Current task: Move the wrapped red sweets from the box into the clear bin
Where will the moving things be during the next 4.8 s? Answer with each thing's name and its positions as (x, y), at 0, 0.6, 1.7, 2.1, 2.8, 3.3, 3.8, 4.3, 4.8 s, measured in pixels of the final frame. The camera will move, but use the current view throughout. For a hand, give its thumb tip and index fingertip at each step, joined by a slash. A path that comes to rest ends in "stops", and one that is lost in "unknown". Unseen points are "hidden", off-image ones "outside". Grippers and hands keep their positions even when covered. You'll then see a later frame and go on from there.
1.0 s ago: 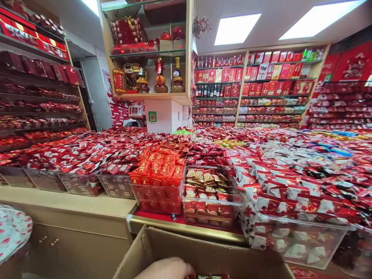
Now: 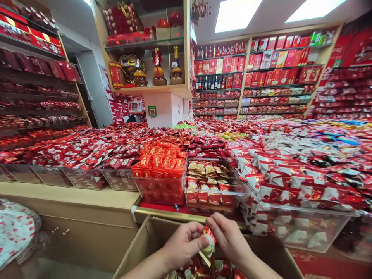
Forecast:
red and gold wrapped sweet: (208, 243) (205, 227) (208, 173) (203, 185) hidden hidden hidden hidden hidden
left hand: (210, 242)/(211, 238) (208, 232)/(210, 223) (189, 214)/(190, 222) stops
right hand: (207, 221)/(212, 234) (207, 221)/(207, 223) (207, 180)/(207, 170) (203, 184)/(205, 184) (204, 186)/(206, 184) (195, 192)/(188, 185) (193, 191)/(190, 183) (195, 188)/(191, 185) (196, 189)/(194, 187)

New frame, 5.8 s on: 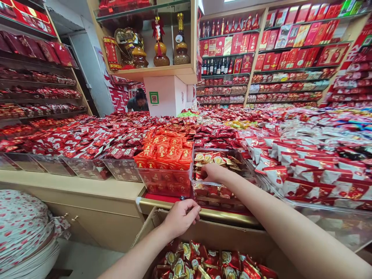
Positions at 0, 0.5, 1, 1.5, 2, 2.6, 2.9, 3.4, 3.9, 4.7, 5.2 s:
left hand: (200, 207)/(200, 215) (199, 207)/(200, 215) (200, 207)/(199, 214) (200, 206)/(200, 214) (200, 206)/(199, 213) (199, 205)/(198, 212) (199, 205)/(198, 211) (199, 206)/(198, 212) (199, 206)/(198, 212) (212, 244)/(212, 246) unknown
right hand: (204, 181)/(203, 177) (207, 181)/(207, 176) (205, 178)/(206, 176) (217, 184)/(213, 184) (215, 184)/(219, 185) (214, 183)/(210, 182) (219, 184)/(215, 184) (221, 191)/(218, 186) (214, 181)/(209, 178) outside (223, 278)/(212, 263)

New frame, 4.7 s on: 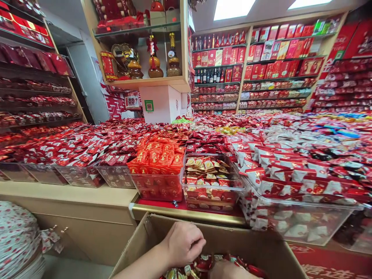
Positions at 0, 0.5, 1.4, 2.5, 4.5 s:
red and gold wrapped sweet: hidden hidden (198, 223) (193, 181) hidden
right hand: outside outside/(205, 268) (199, 234)/(197, 234) (194, 181)/(199, 186) outside

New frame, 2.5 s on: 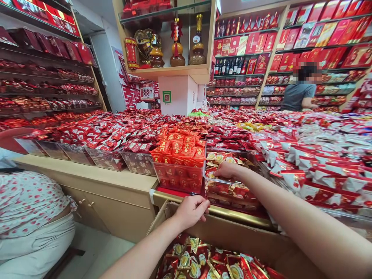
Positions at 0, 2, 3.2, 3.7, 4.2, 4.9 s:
red and gold wrapped sweet: hidden hidden (218, 210) (220, 213) (227, 169) (222, 176)
left hand: (208, 201)/(208, 211) (209, 200)/(208, 208) (223, 212)/(216, 191) (211, 200)/(212, 194) (205, 202)/(206, 199) (205, 202)/(207, 200)
right hand: (214, 174)/(219, 179) (214, 277)/(209, 267) (226, 214)/(226, 212) (227, 214)/(230, 217) (229, 170)/(229, 171) (225, 174)/(228, 176)

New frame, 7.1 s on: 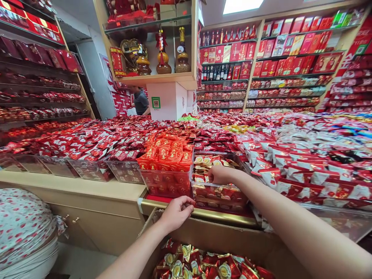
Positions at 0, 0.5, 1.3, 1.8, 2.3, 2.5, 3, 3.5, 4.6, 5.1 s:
red and gold wrapped sweet: hidden hidden hidden hidden hidden hidden (209, 247) (209, 221) (222, 174) (220, 177)
left hand: (195, 207)/(196, 206) (195, 207)/(196, 205) (194, 207)/(195, 206) (194, 209)/(197, 207) (209, 242)/(216, 241) (208, 243)/(216, 242) (212, 250)/(214, 211) (209, 216)/(207, 201) (192, 207)/(195, 206) (191, 207)/(194, 207)
right hand: (215, 185)/(211, 185) (217, 185)/(214, 186) (225, 189)/(223, 188) (204, 268)/(201, 269) unknown

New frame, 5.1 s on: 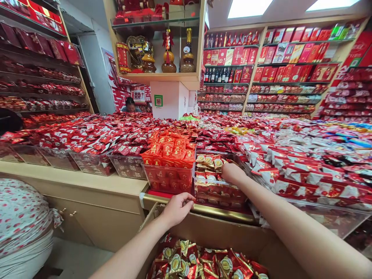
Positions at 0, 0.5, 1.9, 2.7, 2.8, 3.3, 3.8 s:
red and gold wrapped sweet: hidden hidden hidden (209, 221) (210, 216) (209, 215) (204, 209)
left hand: (193, 202)/(195, 202) (193, 202)/(195, 202) (194, 203)/(195, 202) (206, 210)/(203, 216) (205, 206)/(202, 212) (207, 206)/(206, 214) (210, 213)/(203, 191)
right hand: (224, 173)/(224, 173) (220, 175)/(221, 176) (218, 261)/(211, 259) (204, 226)/(208, 204) (205, 223)/(206, 208) (211, 217)/(207, 221) (217, 211)/(215, 201)

